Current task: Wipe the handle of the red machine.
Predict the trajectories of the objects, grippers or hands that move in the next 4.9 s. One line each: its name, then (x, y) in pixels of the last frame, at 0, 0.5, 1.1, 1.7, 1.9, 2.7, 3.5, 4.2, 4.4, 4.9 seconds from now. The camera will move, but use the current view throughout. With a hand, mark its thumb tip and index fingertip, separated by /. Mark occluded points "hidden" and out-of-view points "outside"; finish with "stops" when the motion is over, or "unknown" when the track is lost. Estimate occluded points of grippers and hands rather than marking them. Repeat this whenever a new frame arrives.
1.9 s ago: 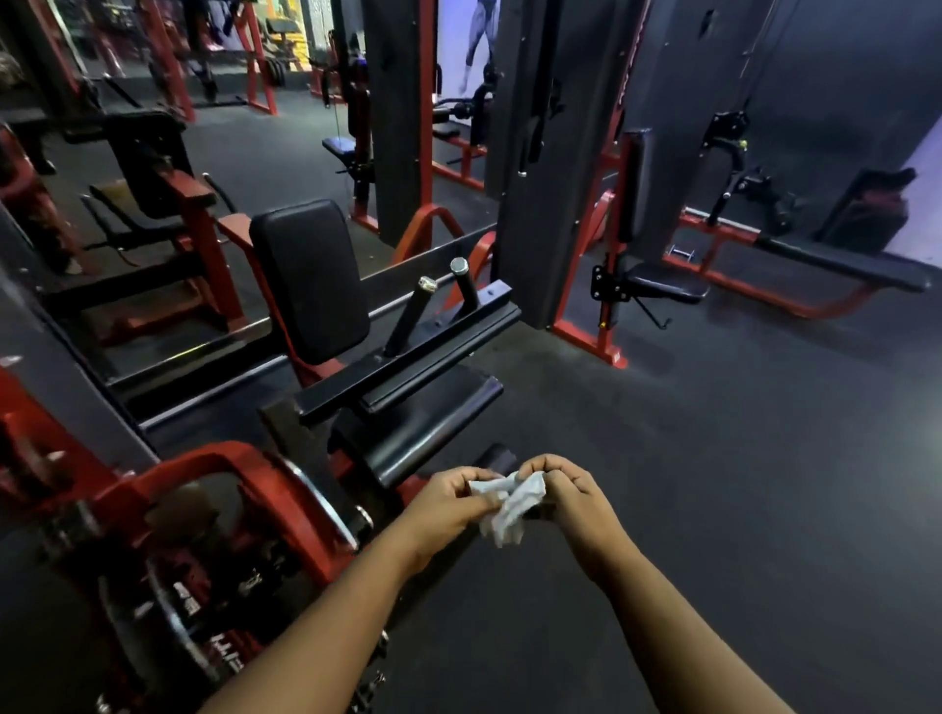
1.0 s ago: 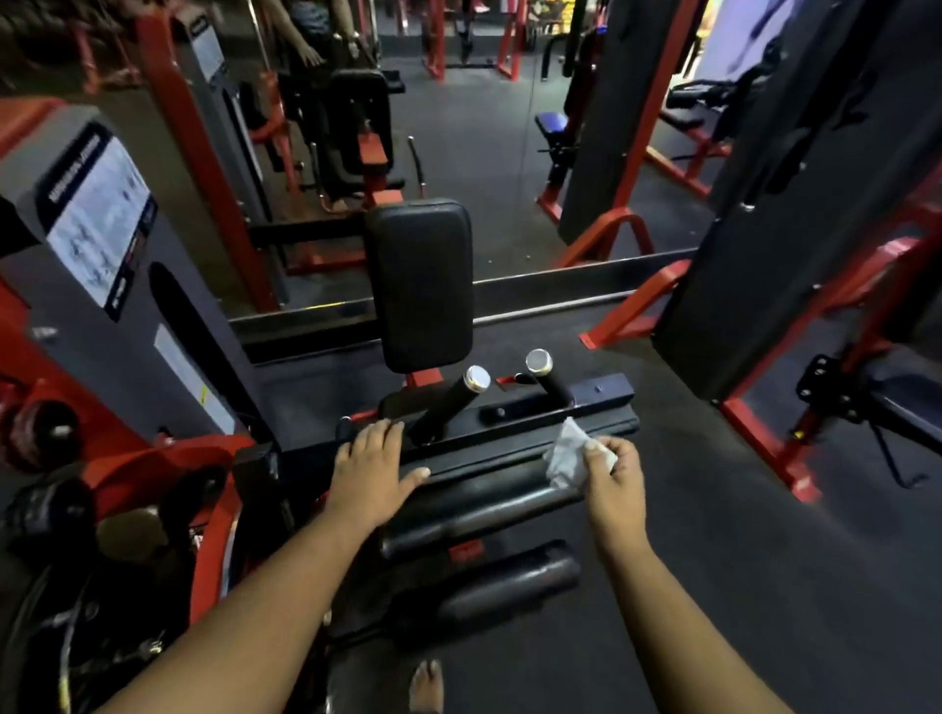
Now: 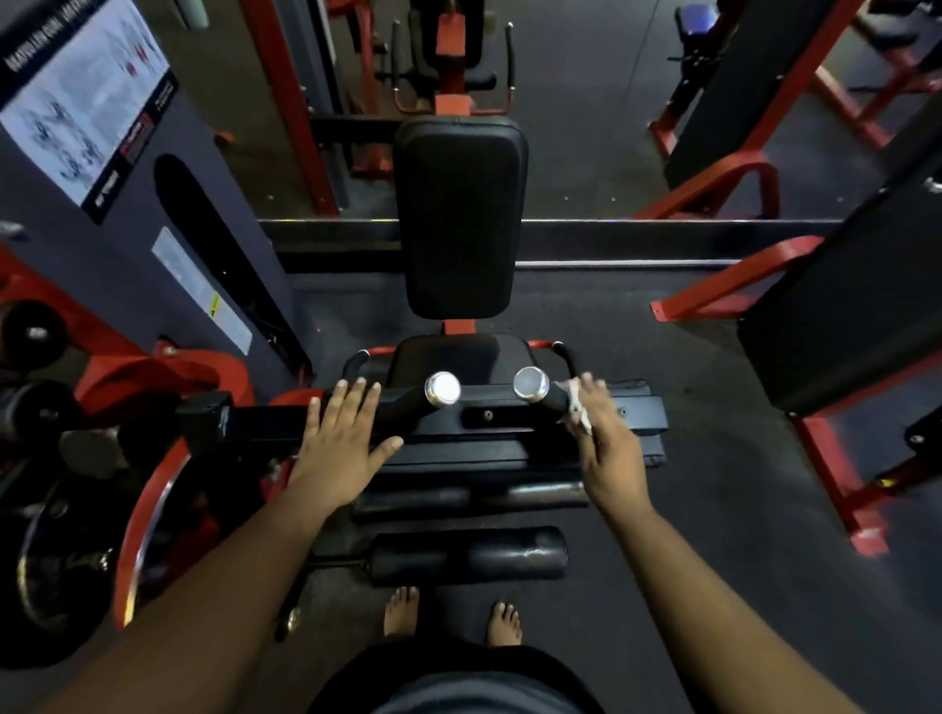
white cleaning wipe: (578, 408) (573, 408) (579, 413) (581, 384) (559, 399) (580, 408) (560, 398) (534, 397) (494, 436) (564, 441)
left hand: (396, 436)/(371, 387) (395, 430)/(378, 385) (395, 430)/(375, 381) (371, 435)/(347, 383) (375, 431)/(349, 380) (379, 426)/(352, 383) (379, 428)/(351, 382) (377, 436)/(350, 383) stops
right hand: (579, 412)/(580, 374) (584, 436)/(560, 388) (595, 440)/(587, 394) (596, 404)/(592, 360) (564, 430)/(561, 381) (595, 432)/(594, 391) (562, 429)/(560, 382) (538, 452)/(523, 421) (533, 446)/(501, 419) (588, 477)/(558, 440)

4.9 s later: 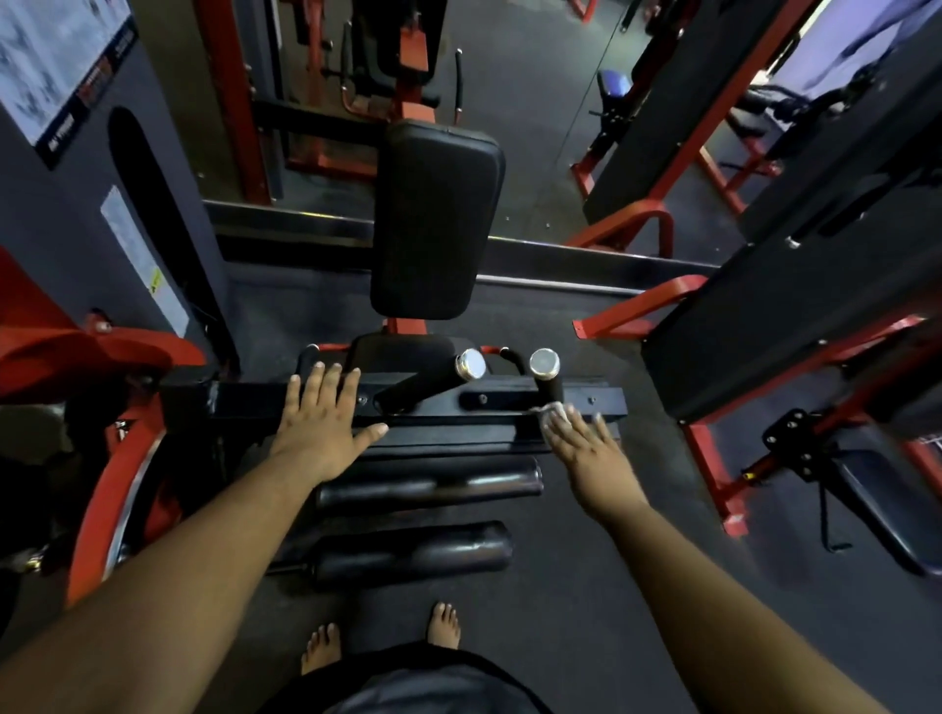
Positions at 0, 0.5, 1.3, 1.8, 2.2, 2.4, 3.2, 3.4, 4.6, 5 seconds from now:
white cleaning wipe: (553, 421) (560, 384) (557, 357) (568, 379) (546, 403) (565, 379) (521, 376) (526, 428) (445, 379) (420, 398)
left hand: (383, 419)/(349, 365) (382, 421)/(349, 365) (384, 421)/(349, 365) (386, 422)/(350, 366) (387, 424)/(351, 365) (388, 426)/(352, 365) (386, 435)/(355, 368) (385, 434)/(355, 368) (384, 433)/(353, 368) (382, 442)/(355, 368)
right hand: (575, 451)/(547, 420) (560, 411)/(561, 364) (569, 358)/(549, 355) (575, 389)/(556, 378) (559, 419)/(572, 377) (569, 402)/(579, 373) (552, 414)/(539, 392) (543, 459)/(527, 426) (455, 395)/(440, 381) (428, 399)/(420, 404)

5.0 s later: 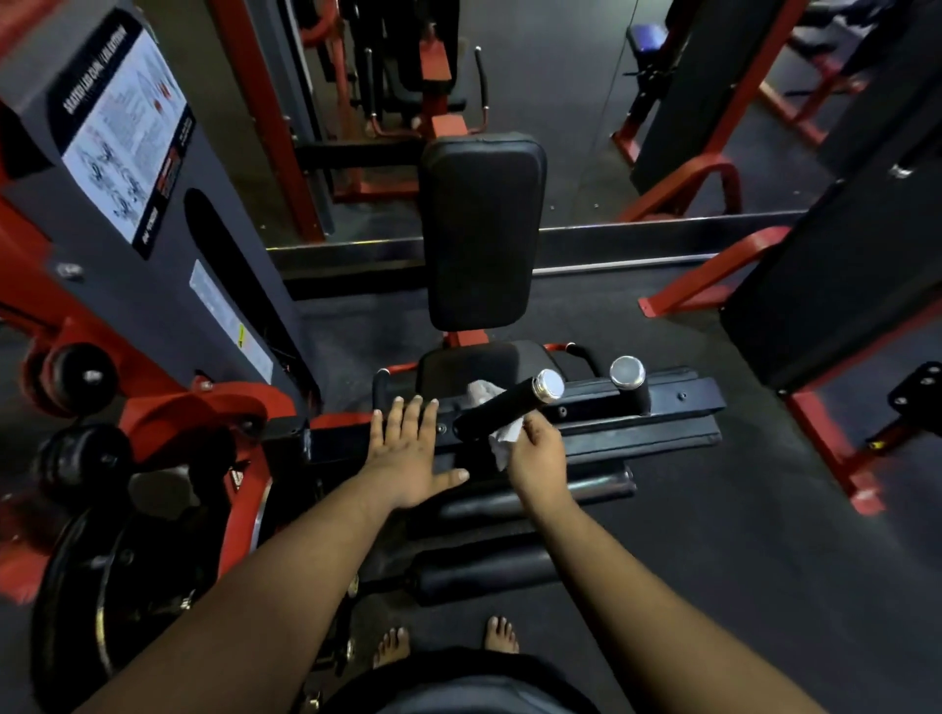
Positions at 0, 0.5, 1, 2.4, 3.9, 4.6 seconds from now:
white cleaning wipe: (497, 423) (487, 433) (508, 366) (477, 348) (492, 356) (503, 358)
left hand: (466, 469)/(429, 398) (467, 476)/(429, 399) (423, 452)/(422, 397) (430, 461)/(425, 398) stops
right hand: (506, 423)/(499, 429) (505, 434)/(488, 437) (532, 414)/(516, 370) (500, 405)/(479, 366) (497, 412)/(488, 379) (506, 408)/(493, 381)

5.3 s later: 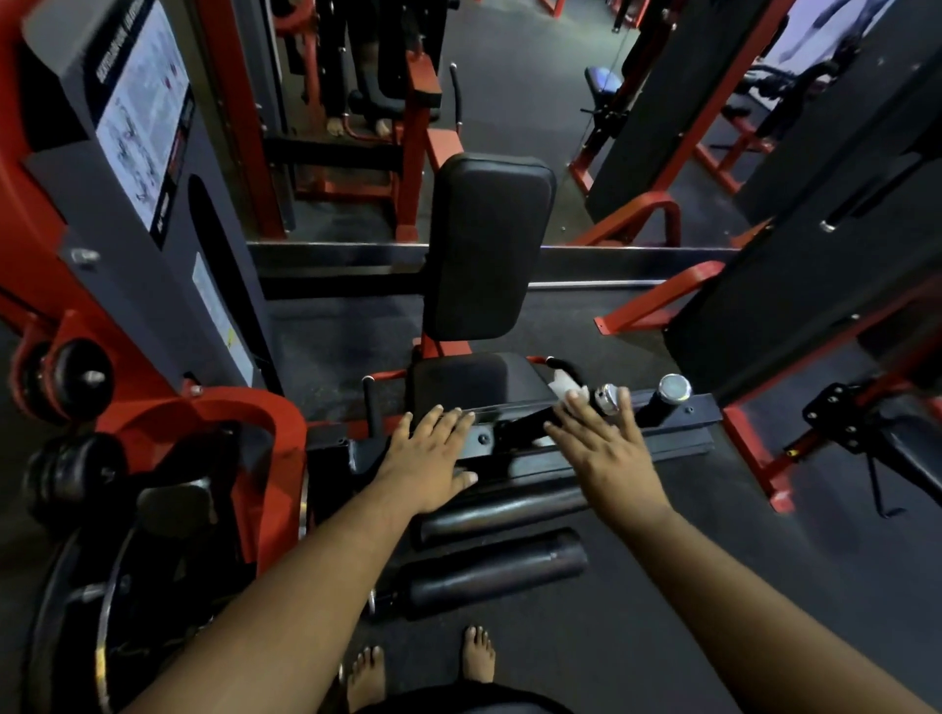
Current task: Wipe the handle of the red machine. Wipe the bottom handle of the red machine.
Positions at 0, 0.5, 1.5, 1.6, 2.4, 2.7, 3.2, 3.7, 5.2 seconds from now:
white cleaning wipe: (565, 387) (526, 424) (575, 430) (559, 438) (515, 476) (574, 372) (498, 428) (620, 537) (934, 575)
left hand: (475, 469)/(468, 407) (475, 472)/(467, 408) (474, 475)/(468, 409) (474, 474)/(468, 408) (473, 473)/(468, 408) (474, 475)/(468, 409) (467, 484)/(462, 415) (630, 550)/(610, 524) (907, 555)/(915, 564)
right hand: (583, 445)/(556, 417) (557, 464)/(529, 444) (593, 425)/(611, 405) (576, 430)/(591, 409) (529, 475)/(527, 451) (615, 427)/(595, 386) (515, 460)/(495, 431) (651, 539)/(650, 522) outside

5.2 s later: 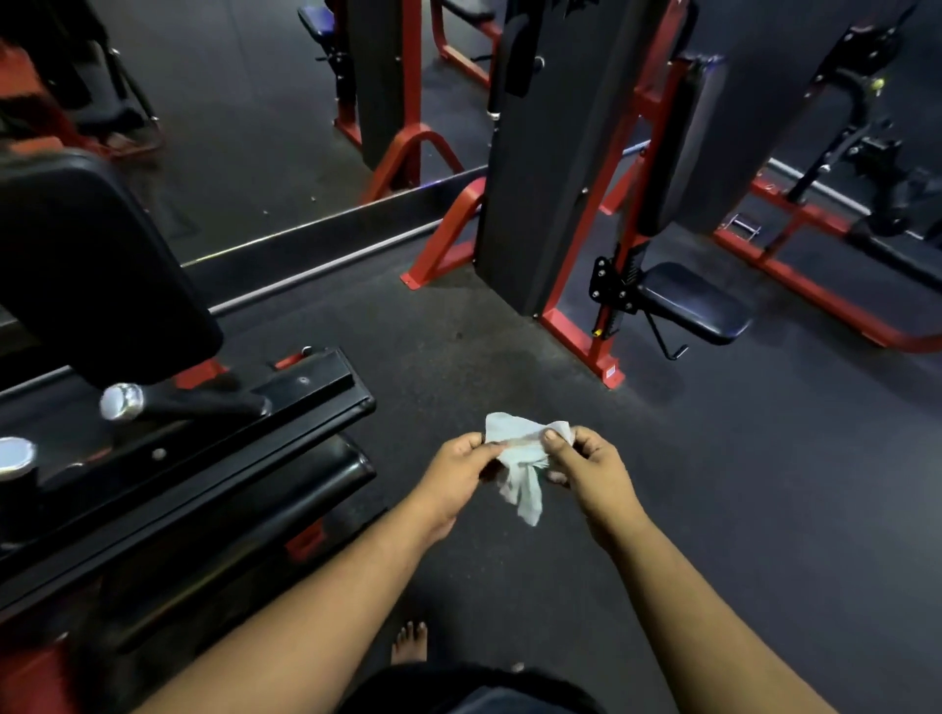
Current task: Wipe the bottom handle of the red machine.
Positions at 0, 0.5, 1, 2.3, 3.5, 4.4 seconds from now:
white cleaning wipe: (523, 458) (618, 374) (601, 315) (362, 200) (209, 194) (311, 206)
left hand: (503, 447)/(510, 454) (618, 380)/(616, 396) (600, 299)/(585, 302) (368, 215)/(334, 201) (137, 154)/(135, 189) (298, 209)/(293, 209)
right hand: (548, 434)/(543, 446) (637, 319)/(605, 332) (614, 272)/(615, 297) (376, 191)/(353, 182) (192, 190)/(194, 202) (290, 230)/(249, 246)

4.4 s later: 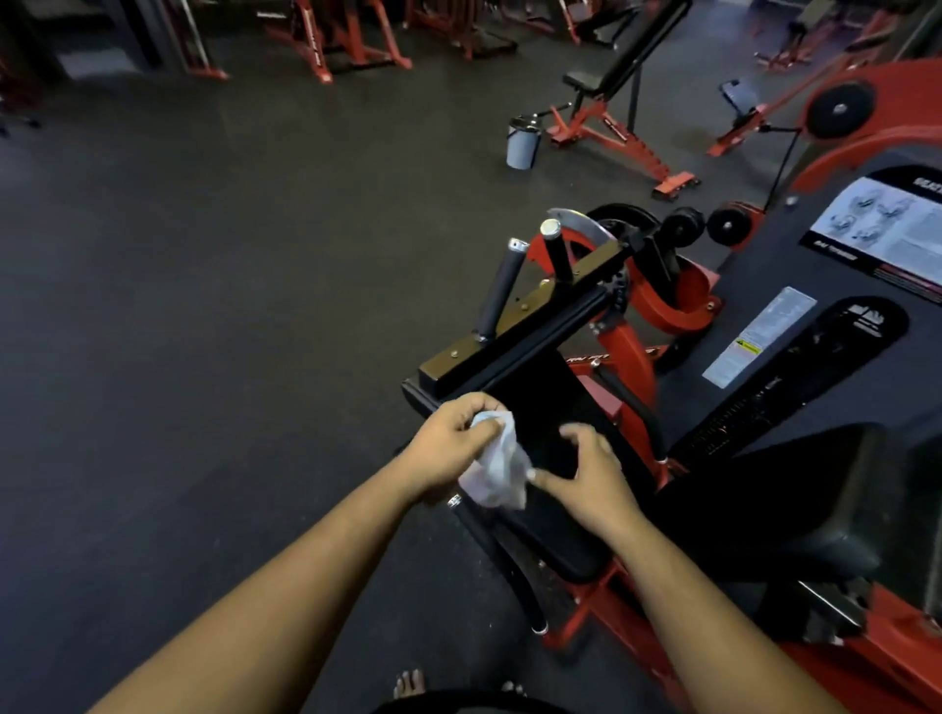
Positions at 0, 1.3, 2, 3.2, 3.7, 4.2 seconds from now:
white cleaning wipe: (496, 461) (548, 421) (550, 401) (565, 388) (585, 425) (603, 464)
left hand: (499, 421)/(506, 426) (496, 405)/(489, 363) (491, 383)/(493, 383) (531, 383)/(556, 374) (578, 395)/(588, 372) (610, 448)/(610, 422)
right hand: (527, 477)/(556, 438) (580, 408)/(573, 387) (600, 405)/(606, 403) (589, 389)/(571, 374) (616, 420)/(597, 396) (625, 459)/(608, 457)

